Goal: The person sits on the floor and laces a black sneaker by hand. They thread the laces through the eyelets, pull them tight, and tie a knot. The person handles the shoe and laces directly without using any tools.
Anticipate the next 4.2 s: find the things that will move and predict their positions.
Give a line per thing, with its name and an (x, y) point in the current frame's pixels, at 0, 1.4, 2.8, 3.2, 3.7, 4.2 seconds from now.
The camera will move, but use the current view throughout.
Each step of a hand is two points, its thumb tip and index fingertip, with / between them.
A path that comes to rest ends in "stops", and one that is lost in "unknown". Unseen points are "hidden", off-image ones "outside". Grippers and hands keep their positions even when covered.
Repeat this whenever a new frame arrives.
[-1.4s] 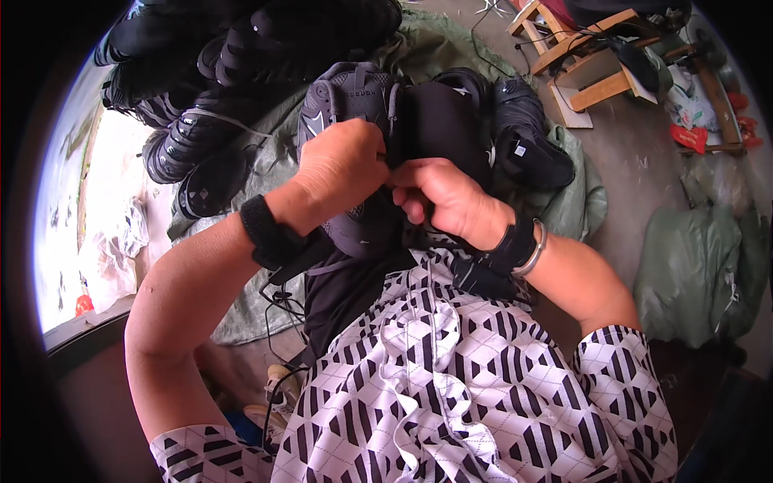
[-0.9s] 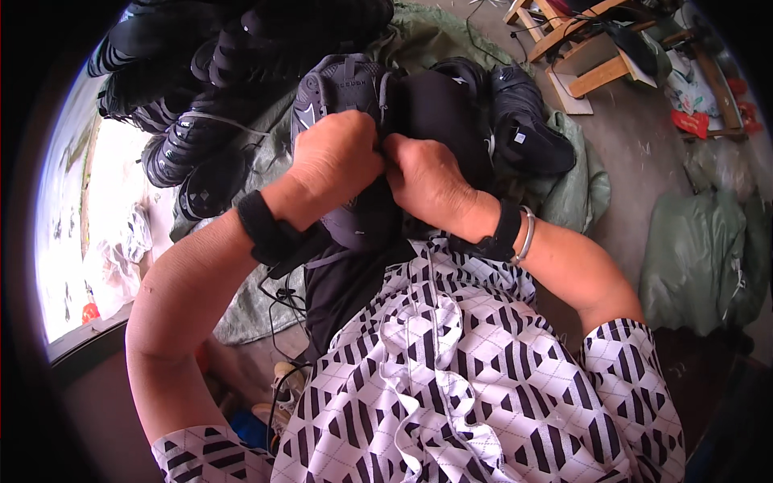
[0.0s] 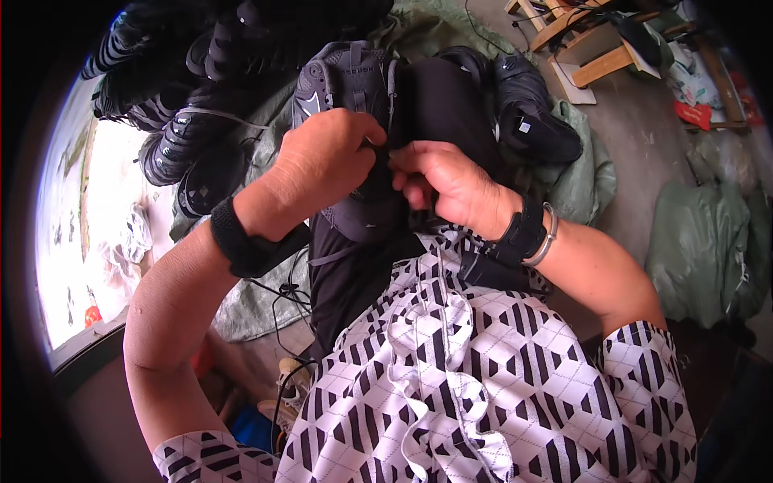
black sneaker: (350, 140) (361, 134) (373, 108) (339, 122) (330, 127) (334, 132)
dark flat shoelace: (386, 152) (376, 137) (331, 88) (427, 138) (374, 152) (359, 138)
left hand: (365, 136)/(376, 118) (346, 107)/(364, 122) (336, 51)/(333, 46) (303, 133)/(316, 129) (320, 161)/(326, 176) (333, 161)/(328, 177)
right hand: (393, 156)/(395, 163) (396, 148)/(399, 118) (360, 44)/(342, 65) (655, 83)/(651, 79) (409, 206)/(411, 208) (350, 74)/(340, 97)

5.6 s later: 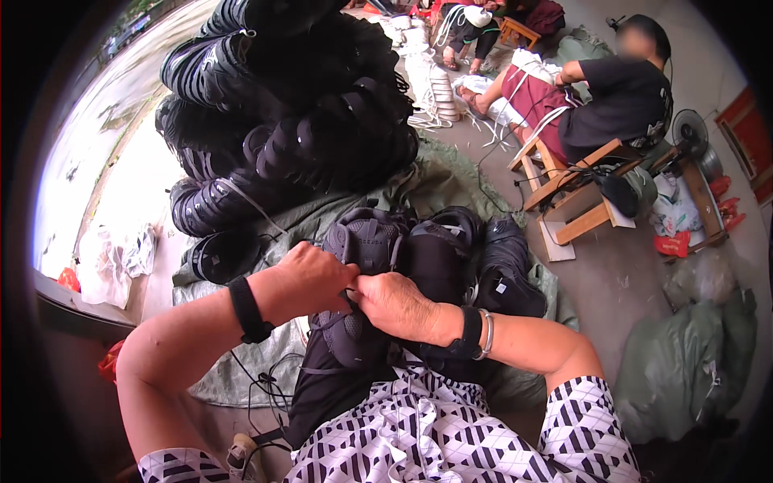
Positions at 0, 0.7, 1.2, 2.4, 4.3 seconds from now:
dark flat shoelace: (351, 293) (351, 297) (353, 288) (392, 235) (483, 280)
left hand: (344, 309)/(340, 281) (344, 313)/(345, 293) (352, 303)/(343, 292) (400, 205)/(401, 209) (417, 298)/(413, 315)
right hand: (354, 290)/(359, 293) (361, 297)/(355, 306) (371, 288)/(367, 281) (399, 182)/(376, 189) (606, 51)/(590, 63)

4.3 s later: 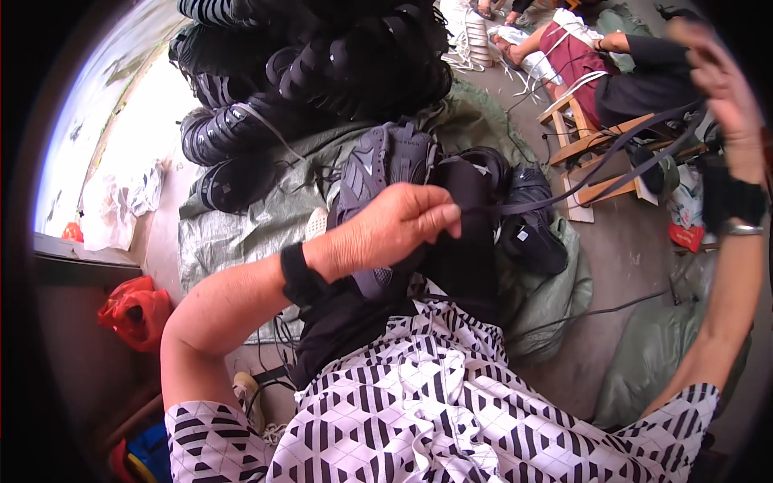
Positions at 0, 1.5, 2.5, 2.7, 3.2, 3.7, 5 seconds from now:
dark flat shoelace: (531, 205) (421, 188) (428, 176) (425, 175) (446, 140) (482, 128) (455, 218)
left hand: (456, 219)/(448, 240) (407, 170)/(404, 130) (377, 221)/(373, 214) (360, 226)/(354, 206) (393, 260)/(375, 195) (387, 192)/(393, 178) (312, 145)/(333, 161)
right hand: (662, 21)/(645, 26) (435, 129)/(452, 154) (439, 198)/(439, 212) (463, 157)/(460, 182) outside/(554, 4) (640, 24)/(606, 42) (605, 188)/(597, 204)

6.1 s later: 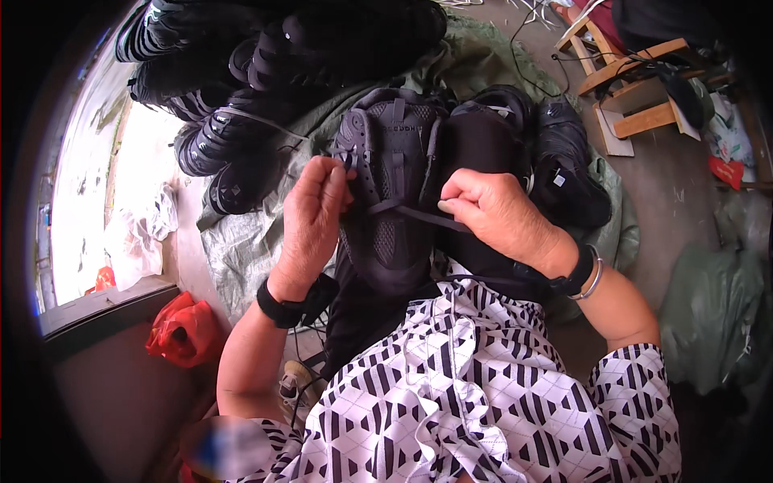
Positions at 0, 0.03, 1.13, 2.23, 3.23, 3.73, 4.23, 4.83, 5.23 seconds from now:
dark flat shoelace: (405, 210) (405, 208) (413, 200) (408, 200) (418, 196) (417, 188) (414, 191) (385, 188) (386, 170)
left hand: (340, 170)/(341, 180) (347, 178)/(345, 189) (392, 202)/(392, 196) (366, 206)/(367, 204) (369, 191)/(359, 195) (377, 188)/(368, 187) (367, 180)/(359, 188) (362, 205)/(355, 195) (350, 197)/(364, 178)
right hand: (449, 199)/(447, 192) (447, 204)/(447, 199) (443, 206)/(446, 195) (440, 113)/(439, 131) (435, 143)/(412, 149) (430, 148)/(411, 153) (425, 149)/(407, 154) (408, 161)/(391, 168) (397, 158)/(389, 171)

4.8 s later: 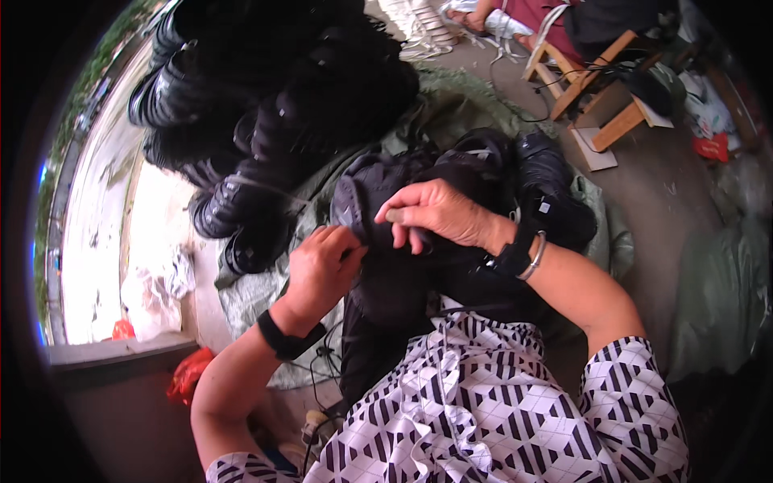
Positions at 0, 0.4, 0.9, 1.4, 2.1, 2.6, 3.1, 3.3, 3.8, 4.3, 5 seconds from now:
dark flat shoelace: (377, 239) (376, 224) (378, 208) (373, 204) (418, 184) (382, 245) (389, 239) (400, 238) (397, 236) (396, 231) (379, 243)
left hand: (360, 256)/(353, 248) (349, 250)/(359, 233) (367, 175)/(369, 193) (371, 181)/(382, 183) (410, 206)/(409, 218) (170, 301)/(174, 297) (354, 259)/(355, 247) (377, 261)/(369, 246) (369, 248)/(365, 235) (364, 256)/(352, 233) (354, 261)/(343, 258)
right hand: (392, 214)/(380, 222) (383, 213)/(378, 225) (384, 202)/(377, 217) (377, 204)/(367, 210) (491, 117)/(458, 143) (663, 195)/(660, 191) (399, 180)/(396, 184) (415, 172)/(417, 185) (431, 217)/(443, 222) (527, 189)/(534, 192) (414, 285)/(414, 272)

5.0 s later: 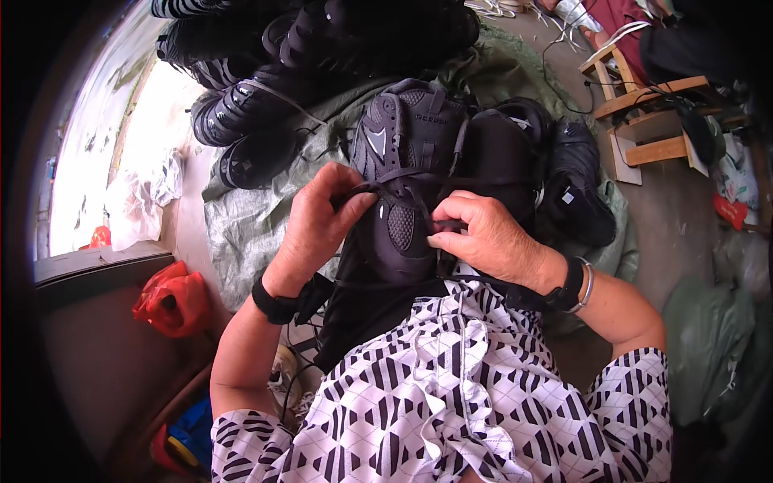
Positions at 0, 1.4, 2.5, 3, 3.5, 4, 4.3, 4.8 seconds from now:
dark flat shoelace: (405, 184) (387, 164) (381, 166) (391, 169) (402, 167) (421, 178) (420, 178) (412, 176)
left hand: (370, 198)/(358, 191) (230, 106)/(236, 92) (230, 134)/(241, 115) (211, 131)/(220, 118) (283, 163)/(289, 184) (370, 162)/(378, 165) (367, 155)/(374, 168) (360, 175)/(367, 186)
right hand: (433, 241)/(436, 227) (447, 200)/(448, 170) (444, 197)/(449, 193) (484, 207)/(490, 209) (552, 163)/(545, 173) (472, 190)/(478, 193) (462, 177)/(471, 184) (460, 174)/(474, 174)

